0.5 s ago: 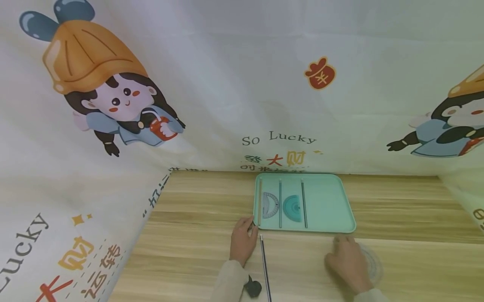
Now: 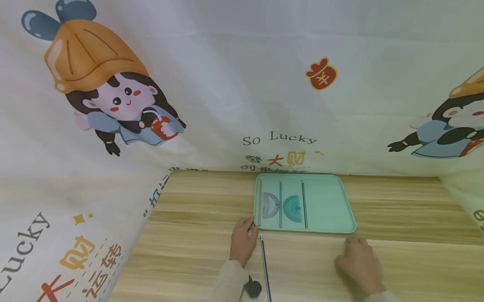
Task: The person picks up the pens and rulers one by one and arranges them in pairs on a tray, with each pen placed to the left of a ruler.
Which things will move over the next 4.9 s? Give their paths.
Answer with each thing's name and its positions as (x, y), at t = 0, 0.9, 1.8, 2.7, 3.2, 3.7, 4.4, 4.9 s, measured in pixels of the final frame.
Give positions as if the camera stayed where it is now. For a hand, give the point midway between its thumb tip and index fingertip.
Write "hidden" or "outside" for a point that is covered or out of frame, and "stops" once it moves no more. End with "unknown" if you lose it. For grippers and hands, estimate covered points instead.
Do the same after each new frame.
right hand: (333, 243) (347, 251) (354, 252) (355, 250) (358, 246) (359, 246) (354, 247) (352, 244)

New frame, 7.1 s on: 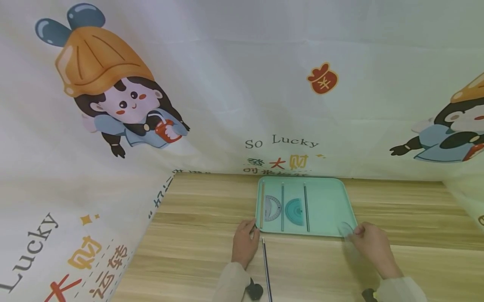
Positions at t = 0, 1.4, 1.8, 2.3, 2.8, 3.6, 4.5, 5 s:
clear pale blue protractor: (349, 238) (333, 224) (330, 222) (325, 217) (321, 212) stops
right hand: (340, 230) (324, 217) (321, 214) (316, 208) (313, 202) (310, 201) (314, 206) (314, 207)

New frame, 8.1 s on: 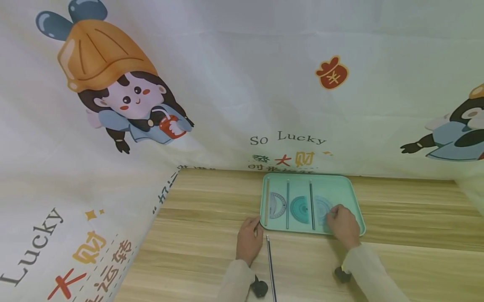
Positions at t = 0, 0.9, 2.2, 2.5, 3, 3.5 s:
right hand: (319, 210) (317, 220) (309, 241) (304, 247) (297, 253) (291, 259)

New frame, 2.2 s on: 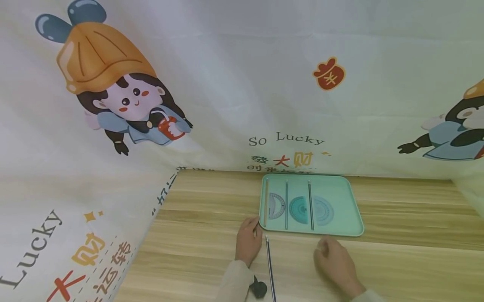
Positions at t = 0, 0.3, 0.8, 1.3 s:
right hand: (308, 241) (303, 247) (296, 253) (290, 259)

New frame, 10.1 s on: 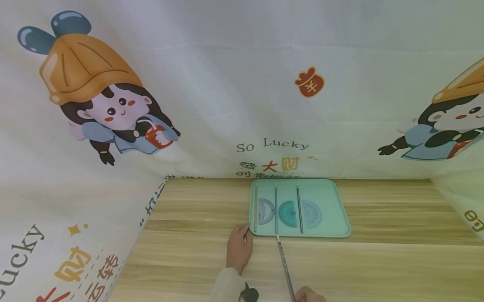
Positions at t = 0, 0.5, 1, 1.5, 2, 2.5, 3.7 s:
dark pencil with silver tip: hidden hidden hidden (308, 254) (309, 252) (313, 250) (320, 247)

